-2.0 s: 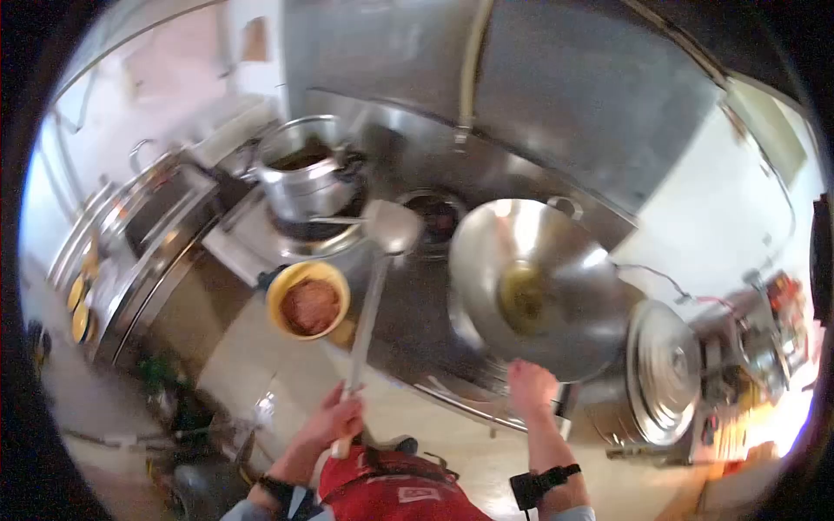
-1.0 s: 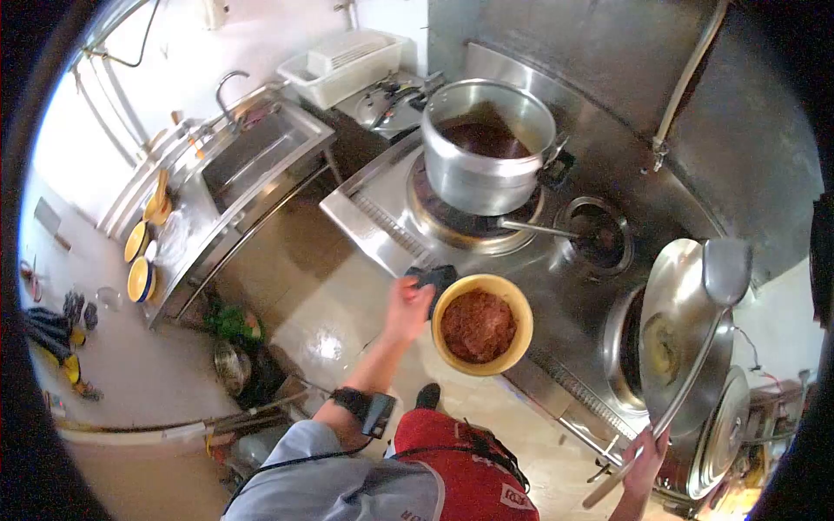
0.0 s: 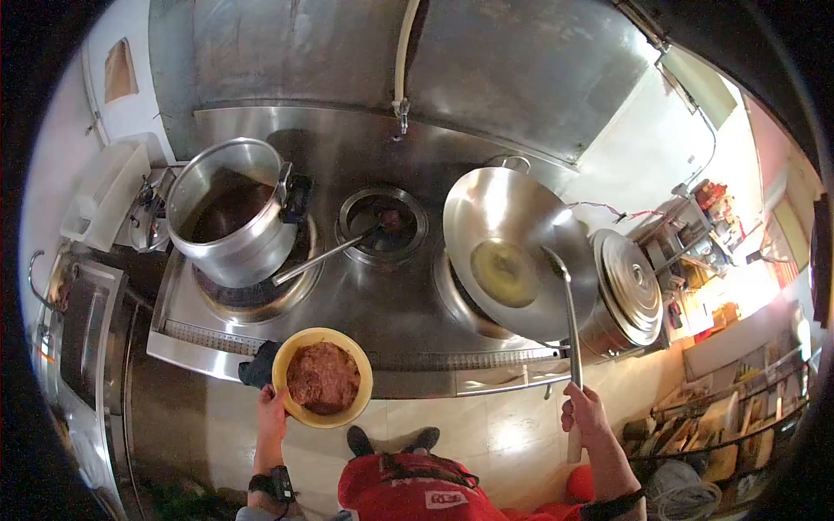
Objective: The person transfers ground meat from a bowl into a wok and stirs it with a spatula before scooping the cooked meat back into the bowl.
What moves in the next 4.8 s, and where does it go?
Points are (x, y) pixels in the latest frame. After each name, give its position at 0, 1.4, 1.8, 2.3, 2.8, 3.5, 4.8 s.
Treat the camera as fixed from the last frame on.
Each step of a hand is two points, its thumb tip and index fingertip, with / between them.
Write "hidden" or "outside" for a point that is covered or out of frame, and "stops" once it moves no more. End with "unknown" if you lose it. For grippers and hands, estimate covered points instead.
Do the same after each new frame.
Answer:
yellow bowl: (322, 378) (643, 278) (664, 278) (648, 263) (638, 244) (650, 236) (642, 240)
long-handled metal spatula: (573, 339) (567, 338) (583, 336) (587, 331) (591, 314) (578, 299) (577, 303)
ground meat: (323, 378) (617, 276) (632, 271) (613, 260) (592, 248) (572, 244) (577, 252)
left hand: (284, 392)/(281, 392) (495, 240)/(497, 231) (548, 244)/(546, 241) (547, 241)/(545, 239) (538, 230)/(535, 227) (529, 221)/(527, 220) (528, 225)/(525, 222)
right hand: (568, 387)/(568, 395) (599, 403)/(595, 396) (608, 387)/(605, 384) (614, 377)/(613, 378) (620, 359)/(620, 360) (605, 342)/(608, 343) (602, 343)/(607, 342)

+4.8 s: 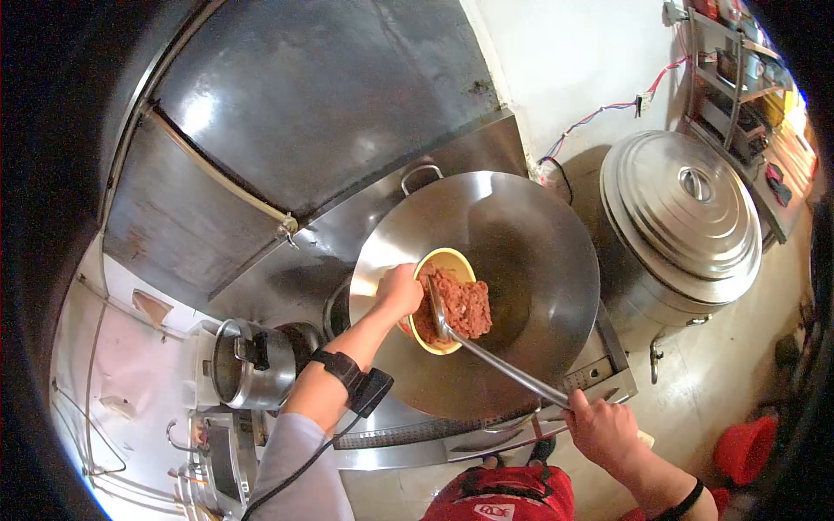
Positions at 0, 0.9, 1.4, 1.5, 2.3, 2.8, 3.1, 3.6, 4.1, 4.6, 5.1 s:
yellow bowl: (442, 301) (434, 285) (440, 300) (440, 303) (430, 300) (434, 307) (431, 319) (420, 316) (307, 385) (350, 405) (348, 399)
long-handled metal spatula: (507, 369) (560, 364) (525, 364) (525, 361) (530, 368) (537, 372) (539, 387) (559, 381) (543, 376) (506, 381) (511, 395)
ground meat: (455, 306) (468, 307) (478, 306) (477, 305) (485, 306) stops
left hand: (415, 281)/(417, 275) (414, 263)/(415, 261) (415, 274)/(416, 268) (418, 278)/(421, 271) (403, 272)/(403, 267) (409, 277)/(410, 271) (414, 291)/(422, 283) (396, 284)/(400, 279) (289, 416)/(287, 405) (344, 428)/(346, 428) (414, 452)/(420, 449)
right hand: (570, 416)/(586, 408) (610, 412)/(623, 407) (581, 406)/(595, 397) (570, 395)/(585, 387) (584, 409)/(599, 401) (587, 410)/(604, 403) (588, 425)/(602, 421) (616, 430)/(627, 428) (574, 439)/(582, 437) (533, 461)/(543, 450) (540, 456)/(551, 434)

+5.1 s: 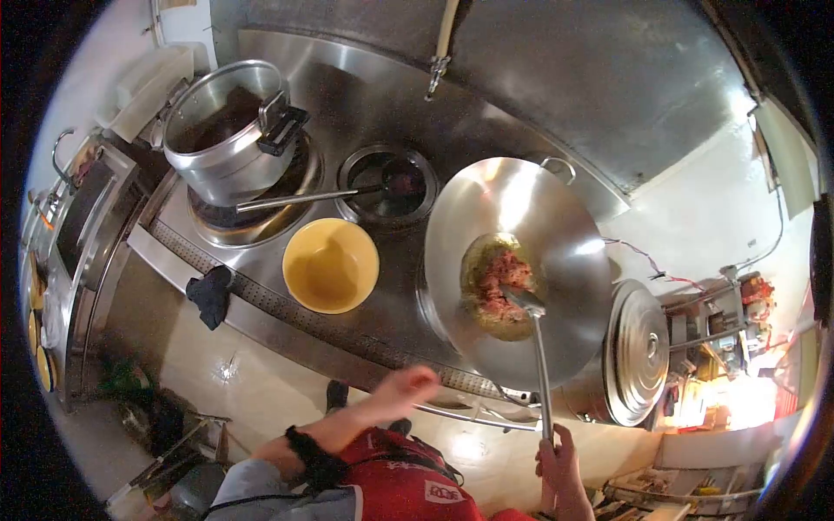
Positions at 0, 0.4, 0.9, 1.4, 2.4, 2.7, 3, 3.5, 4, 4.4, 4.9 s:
long-handled metal spatula: (543, 384) (562, 382) (567, 343) (557, 380) (595, 395) (599, 403) (560, 385) (566, 355) (571, 360) (552, 386) (607, 371)
left hand: (434, 389)/(434, 387) (545, 425)/(546, 404) (540, 425)/(537, 404) (532, 429)/(542, 401) (533, 431)/(547, 402) (536, 425)/(545, 403) (533, 423)/(542, 400) (531, 429)/(543, 402) (486, 426)/(490, 416) (330, 396)/(336, 392) (339, 362)/(351, 354)
right hand: (548, 441)/(552, 428) (574, 452)/(582, 427) (569, 387)/(575, 361) (563, 433)/(567, 408) (620, 445)/(624, 422) (625, 446)/(621, 439) (569, 431)/(566, 418) (570, 394)/(571, 381) (580, 402)/(581, 386) (580, 464)/(580, 451) (624, 455)/(624, 446)

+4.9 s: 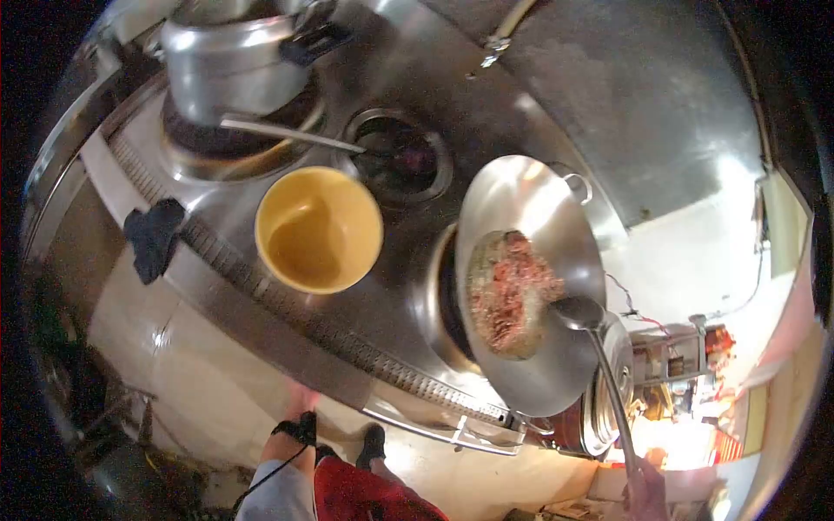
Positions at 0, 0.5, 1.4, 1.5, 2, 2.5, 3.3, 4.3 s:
long-handled metal spatula: (615, 397) (632, 420) (592, 383) (601, 398) (600, 424) (578, 336) (585, 362) (570, 388)
ground meat: (511, 290) (511, 290) (538, 290) (547, 297) (549, 304) (536, 289) (529, 275) (525, 274)
left hand: (298, 357)/(313, 349) (458, 470)/(452, 456) (546, 462)/(560, 428) (544, 463)/(560, 429) (542, 463)/(543, 450) (532, 470)/(544, 448) stops
right hand: (632, 479)/(629, 471) (687, 428)/(689, 422) (618, 424)/(607, 416) (634, 436)/(627, 425) (633, 459)/(622, 430) (591, 379)/(583, 360) (595, 398)/(594, 370) (583, 424)/(579, 399)

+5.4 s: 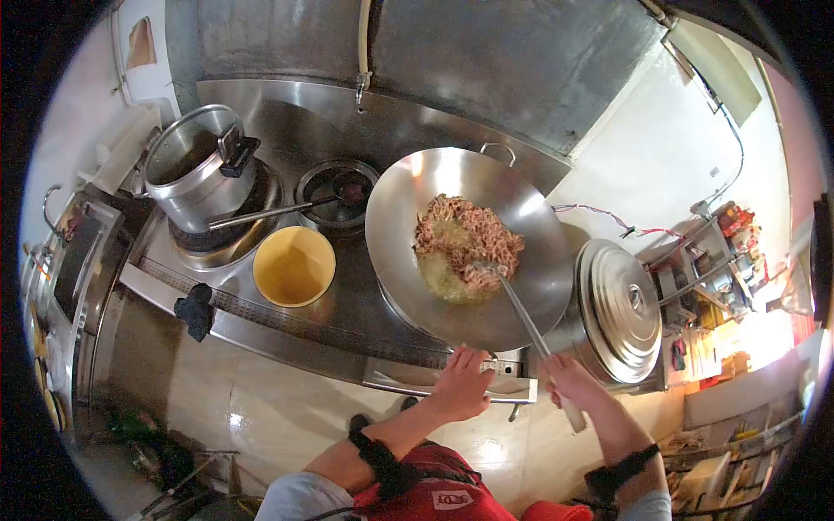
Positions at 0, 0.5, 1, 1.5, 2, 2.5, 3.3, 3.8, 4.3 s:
long-handled metal spatula: (526, 322) (522, 303) (523, 326) (530, 282) (542, 336) (555, 321) (520, 339) (528, 306) (497, 287)
ground meat: (469, 242) (472, 243) (487, 244) (473, 251) (472, 253) (471, 248) stops
right hand: (551, 358)/(544, 373) (538, 332)/(537, 344) (537, 347)/(538, 360) (538, 306)/(538, 318) (569, 378)/(570, 389) (576, 353)/(577, 365) (554, 378)/(554, 392) (539, 337)/(546, 345) (510, 319)/(512, 328)

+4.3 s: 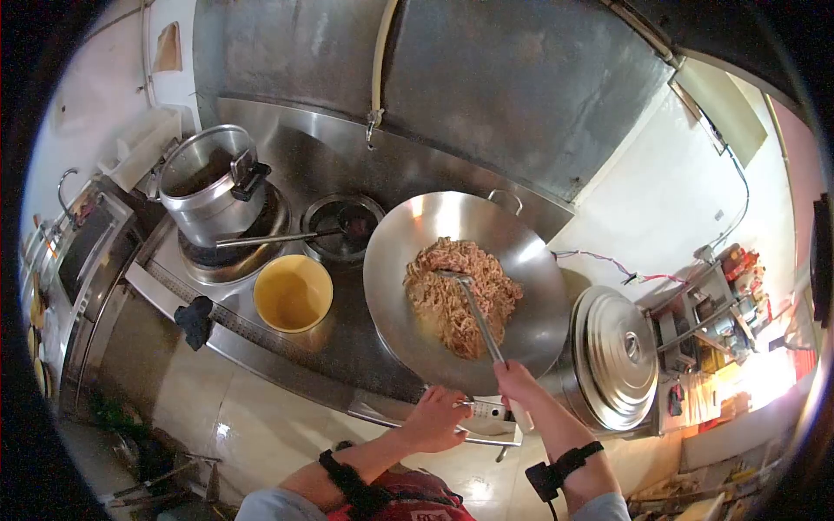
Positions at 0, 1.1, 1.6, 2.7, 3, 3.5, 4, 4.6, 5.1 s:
long-handled metal spatula: (486, 333) (552, 290) (568, 291) (566, 352) (524, 312) (563, 353) (484, 318) (544, 342) (553, 311)
ground meat: (461, 293) (458, 295) (458, 305) (457, 282) (448, 283) (437, 285) (445, 279) (456, 284) (449, 274)
right hand: (496, 366)/(498, 374) (583, 307)/(585, 303) (603, 303)/(608, 296) (602, 359)/(613, 359) (544, 328)/(553, 330) (598, 356)/(609, 354) (506, 340)/(513, 345) (571, 356)/(583, 355) (588, 325)/(596, 328)

